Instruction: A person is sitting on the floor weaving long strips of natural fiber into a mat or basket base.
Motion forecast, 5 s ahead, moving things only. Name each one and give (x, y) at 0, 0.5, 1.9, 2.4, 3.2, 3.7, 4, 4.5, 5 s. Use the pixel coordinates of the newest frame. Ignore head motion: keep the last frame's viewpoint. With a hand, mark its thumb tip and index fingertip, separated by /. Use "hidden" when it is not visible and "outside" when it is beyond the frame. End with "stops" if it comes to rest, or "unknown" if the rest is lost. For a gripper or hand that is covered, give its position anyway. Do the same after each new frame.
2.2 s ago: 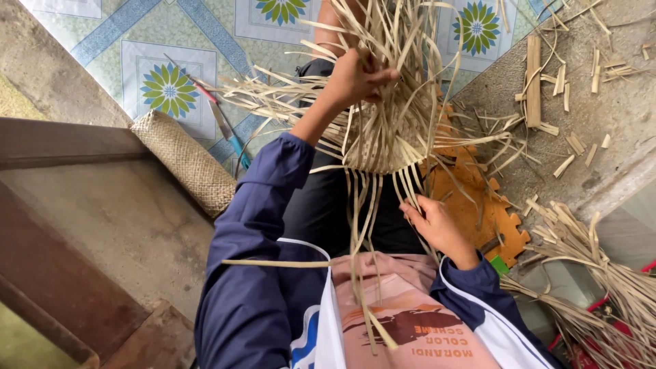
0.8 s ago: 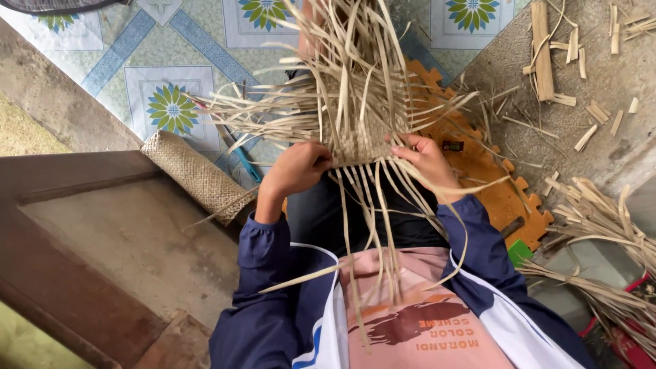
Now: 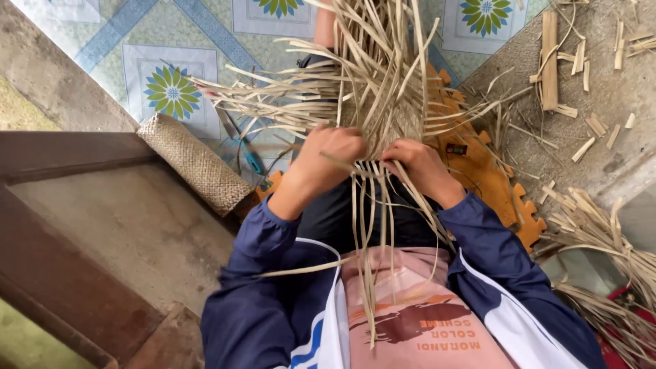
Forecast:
partly woven fiber mat with loose strips: (381, 119) (383, 118) (396, 111) (392, 95) (384, 112) (387, 115) (384, 113) stops
left hand: (354, 150)/(353, 156) (404, 209)/(407, 212) (337, 159)/(336, 148) (354, 132)/(353, 139) (360, 162)/(346, 180) (385, 162)/(379, 163) (388, 163)/(384, 167) stops
right hand: (386, 164)/(387, 162) (387, 148)/(392, 147) (400, 152)/(391, 154) (400, 140)/(396, 144) (390, 158)/(384, 162) (392, 166)/(391, 166) (406, 161)/(405, 162) (441, 127)/(420, 138) (437, 139)/(418, 139)

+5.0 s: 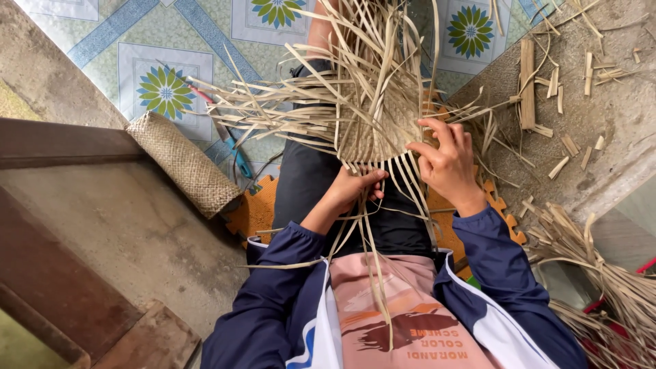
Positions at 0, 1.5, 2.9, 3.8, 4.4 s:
right hand: (430, 148)/(411, 148) (399, 146)/(370, 142) (423, 167)/(414, 163) (404, 169)/(382, 164) (381, 169)/(364, 162)

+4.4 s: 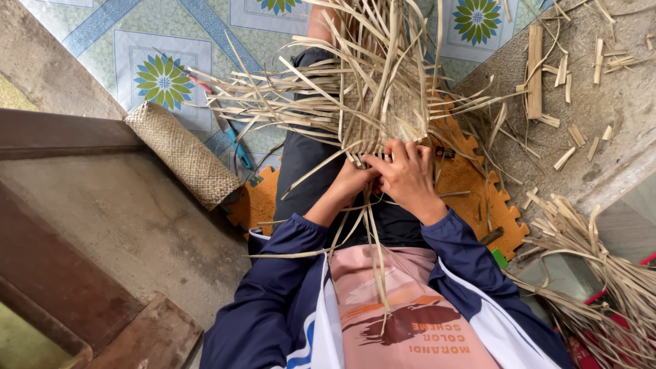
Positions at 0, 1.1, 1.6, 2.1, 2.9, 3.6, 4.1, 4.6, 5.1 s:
left hand: (382, 166)/(380, 172) (356, 155)/(346, 151) (375, 155)/(365, 149) (386, 144)/(376, 145) (380, 142)/(380, 140) (382, 143)/(385, 143) (383, 136)/(366, 143) (372, 136)/(361, 142) (366, 136)/(355, 142)
right hand: (383, 161)/(366, 154) (409, 149)/(411, 147) (414, 145)/(413, 145) (415, 144)/(418, 140) (414, 145)/(416, 141) (394, 138)/(399, 110) (404, 93)/(417, 76) (422, 117)/(432, 104) (423, 141)/(421, 119)

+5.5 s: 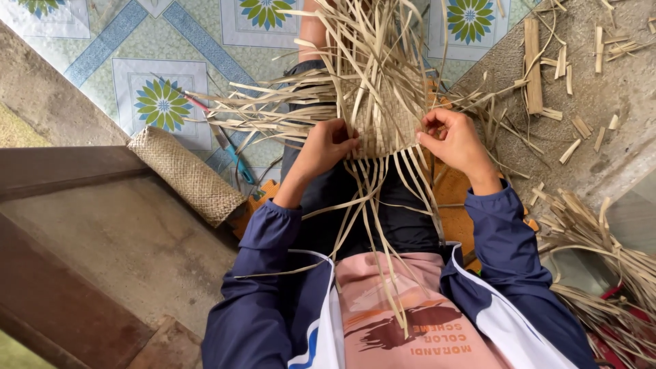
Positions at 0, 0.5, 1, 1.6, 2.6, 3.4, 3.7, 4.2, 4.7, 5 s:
left hand: (361, 144)/(352, 143) (369, 143)/(363, 136) (372, 145)/(366, 143) (368, 140)/(368, 140) (374, 136)/(371, 131) (374, 140)/(370, 138) (366, 134)/(367, 130) (362, 138)/(368, 134) (366, 118)/(369, 117) (389, 131)/(384, 118)
right hand: (418, 140)/(422, 130) (413, 131)/(407, 119) (398, 142)/(405, 138) (394, 132)/(388, 117) (384, 134)/(389, 121) (385, 134)/(385, 128) (392, 127)/(393, 125) (389, 129)/(390, 125) (383, 134)/(394, 145) (375, 118)/(380, 127)

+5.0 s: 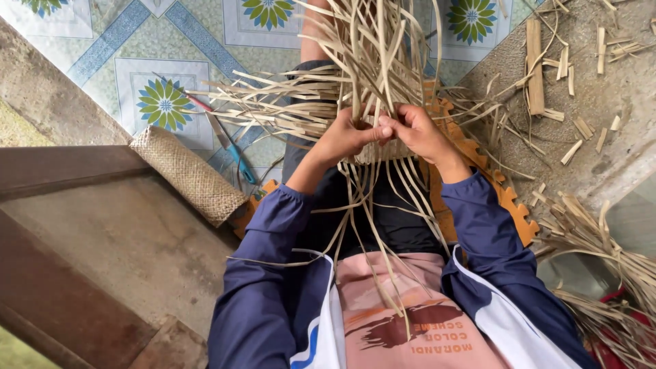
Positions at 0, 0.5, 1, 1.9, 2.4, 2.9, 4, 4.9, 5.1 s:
left hand: (390, 131)/(385, 119) (373, 117)/(377, 124) (375, 108)/(370, 104) (372, 107)/(369, 105) (377, 111)/(369, 105) (384, 141)/(376, 147) (390, 141)/(381, 143) stops
right hand: (376, 119)/(381, 128) (433, 65)/(438, 47) (446, 149)/(444, 154) (413, 167)/(415, 172) (400, 175)/(405, 178) (401, 172)/(405, 178) (394, 175)/(398, 176) (373, 190)/(376, 182) (371, 190)/(373, 178)

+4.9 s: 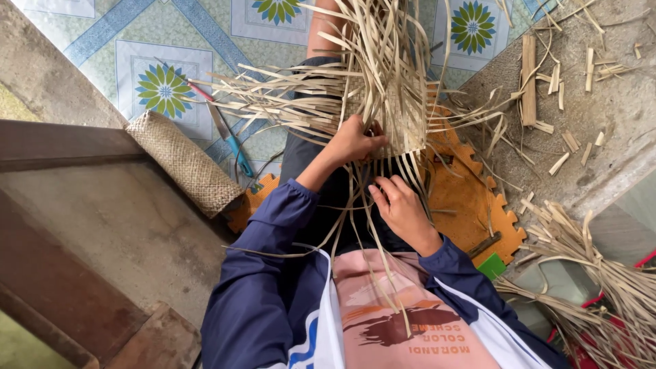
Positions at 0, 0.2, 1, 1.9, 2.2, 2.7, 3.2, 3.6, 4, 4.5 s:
right hand: (371, 188)/(374, 180) (369, 187)/(371, 176) (357, 190)/(361, 175) (351, 207)/(357, 182) (357, 202)/(369, 177) (315, 253)/(318, 239) (369, 219)/(366, 183) (364, 206)/(378, 174) (365, 201)/(379, 176) (383, 178)/(381, 175)

